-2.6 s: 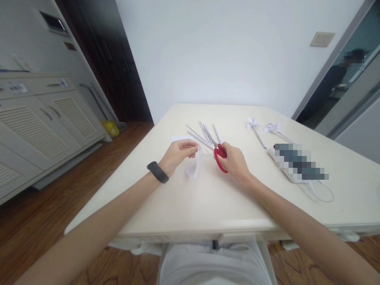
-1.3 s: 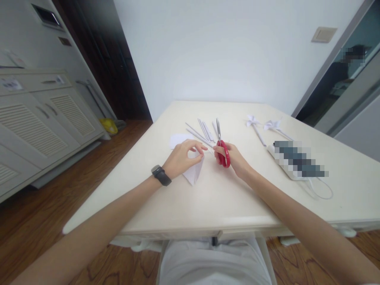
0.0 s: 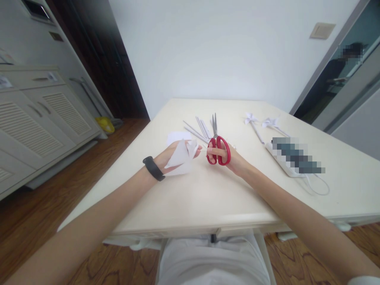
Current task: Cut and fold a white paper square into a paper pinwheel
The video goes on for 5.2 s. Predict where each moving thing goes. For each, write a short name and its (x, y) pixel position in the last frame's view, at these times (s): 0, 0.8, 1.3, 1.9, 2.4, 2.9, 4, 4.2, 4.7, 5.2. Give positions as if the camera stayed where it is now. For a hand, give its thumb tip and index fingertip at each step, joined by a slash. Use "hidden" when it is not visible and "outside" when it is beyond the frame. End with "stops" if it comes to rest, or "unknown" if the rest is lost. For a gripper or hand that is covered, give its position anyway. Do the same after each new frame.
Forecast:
red-handled scissors: (217, 142) (213, 151) (211, 151) (210, 153) (211, 154) (212, 155) (221, 164) stops
white paper square with diagonal cuts: (182, 158) (195, 166) (197, 168) (198, 169) (198, 169) (198, 169) (198, 170) (199, 171) (200, 170) (202, 165)
left hand: (198, 144)/(196, 149) (201, 150)/(200, 148) (201, 151)/(201, 150) (202, 153)/(202, 151) (202, 155)/(202, 153) (200, 155)/(202, 153) (202, 153)/(202, 153) (203, 153)/(202, 153) (202, 149)/(201, 153) (203, 150)/(203, 151)
right hand: (209, 150)/(213, 155) (216, 154)/(217, 149) (211, 154)/(215, 152) (211, 157)/(214, 154) (211, 158)/(214, 153) (211, 159)/(214, 153) (206, 155)/(207, 158) (207, 155)/(207, 158) (207, 154)/(207, 158) (209, 150)/(210, 153)

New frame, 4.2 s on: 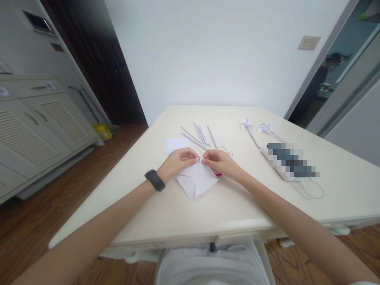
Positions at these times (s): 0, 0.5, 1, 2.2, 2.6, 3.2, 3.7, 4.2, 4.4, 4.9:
white paper square with diagonal cuts: (197, 177) (197, 177) (199, 171) (201, 163) (200, 164) (200, 166) (199, 164) stops
left hand: (200, 160)/(199, 160) (199, 156)/(198, 160) (200, 157)/(200, 157) (200, 162)/(201, 157) (198, 162)/(198, 156) (196, 162)/(199, 154) (196, 161)/(198, 153) (198, 159)/(197, 151) (197, 159)/(197, 151) (198, 158)/(195, 155)
right hand: (204, 162)/(205, 164) (204, 161)/(205, 164) (207, 156)/(207, 159) (212, 146)/(210, 153) (209, 150)/(207, 155) (204, 163)/(204, 159) (206, 158)/(204, 154) (210, 155)/(205, 149) (209, 156)/(205, 152) (210, 152)/(211, 151)

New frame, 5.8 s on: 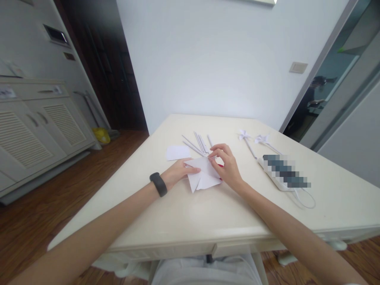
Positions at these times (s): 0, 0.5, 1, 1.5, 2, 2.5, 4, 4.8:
white paper square with diagonal cuts: (202, 173) (201, 175) (199, 171) (198, 169) (200, 167) (199, 168) (199, 167) (196, 159)
left hand: (202, 169)/(203, 166) (201, 171)/(202, 165) (201, 167)/(203, 162) (201, 164)/(202, 157) (198, 163)/(197, 154) (199, 164)/(196, 152) (201, 166)/(201, 158) (195, 157)/(193, 151)
right hand: (213, 159)/(209, 160) (211, 161)/(205, 162) (208, 165)/(202, 167) (207, 166)/(201, 166) (214, 158)/(209, 159) (204, 165)/(206, 166) (206, 163)/(207, 165) (213, 157)/(213, 159)

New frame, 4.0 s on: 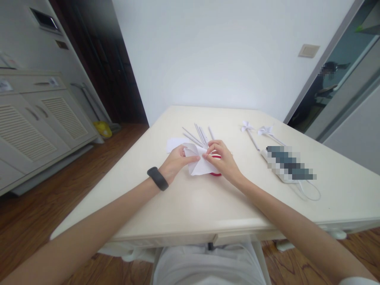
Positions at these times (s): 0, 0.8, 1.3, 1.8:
white paper square with diagonal cuts: (199, 159) (196, 151) stops
left hand: (201, 158)/(201, 149) (195, 149)/(193, 142) (194, 149)/(190, 142) (192, 148)/(189, 141)
right hand: (206, 155)/(208, 157) (214, 149)/(214, 151) (209, 154)/(213, 160) (211, 156)/(212, 160)

